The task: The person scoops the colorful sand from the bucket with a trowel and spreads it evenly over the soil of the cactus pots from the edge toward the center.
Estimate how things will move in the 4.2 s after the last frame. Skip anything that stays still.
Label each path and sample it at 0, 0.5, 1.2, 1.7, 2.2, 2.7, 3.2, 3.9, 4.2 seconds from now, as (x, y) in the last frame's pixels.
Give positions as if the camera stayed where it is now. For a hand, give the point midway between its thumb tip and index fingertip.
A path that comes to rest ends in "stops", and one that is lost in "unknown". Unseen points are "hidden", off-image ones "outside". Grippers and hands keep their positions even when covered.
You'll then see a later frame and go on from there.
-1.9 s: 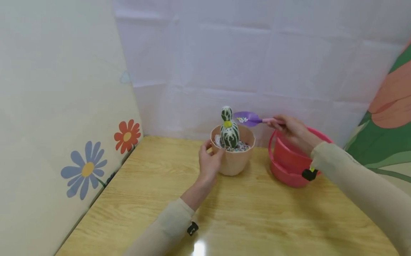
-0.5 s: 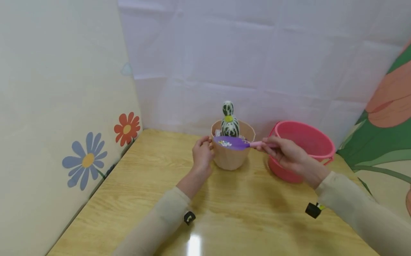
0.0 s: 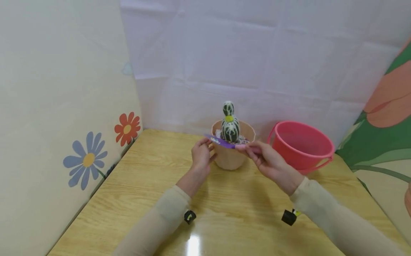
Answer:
purple trowel with pink handle: (230, 145) (226, 140) (232, 140) (256, 143) (299, 130) (319, 129) (314, 132) (305, 139) (306, 140)
left hand: (196, 141) (195, 141) (195, 139) (196, 131) (218, 134) (251, 146) (264, 137) (268, 137) (269, 138)
right hand: (232, 143) (227, 138) (234, 142) (265, 144) (311, 135) (322, 134) (311, 127) (290, 135) (291, 135)

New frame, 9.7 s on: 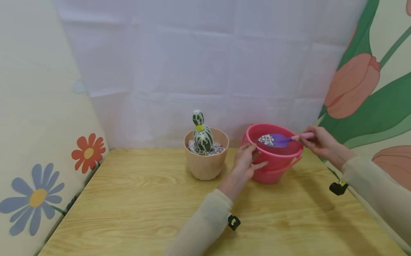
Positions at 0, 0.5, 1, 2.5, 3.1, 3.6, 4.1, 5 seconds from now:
purple trowel with pink handle: (284, 140) (281, 141) (263, 146) (206, 152) (205, 152) (202, 151) (207, 153) (250, 145)
left hand: (241, 143) (232, 152) (204, 153) (159, 146) (162, 147) (162, 147) (156, 147) (154, 146)
right hand: (288, 133) (285, 133) (265, 136) (208, 147) (205, 147) (205, 147) (210, 154) (257, 145)

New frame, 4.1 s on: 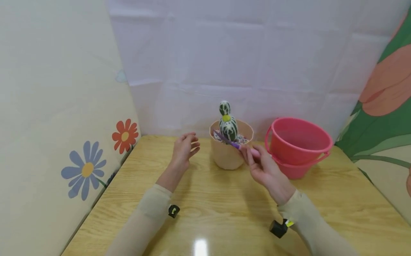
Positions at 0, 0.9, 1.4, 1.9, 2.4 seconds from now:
purple trowel with pink handle: (232, 143) (276, 137) (310, 128) (309, 143) (304, 143)
right hand: (235, 144) (283, 137) (310, 129) (301, 136) (294, 139)

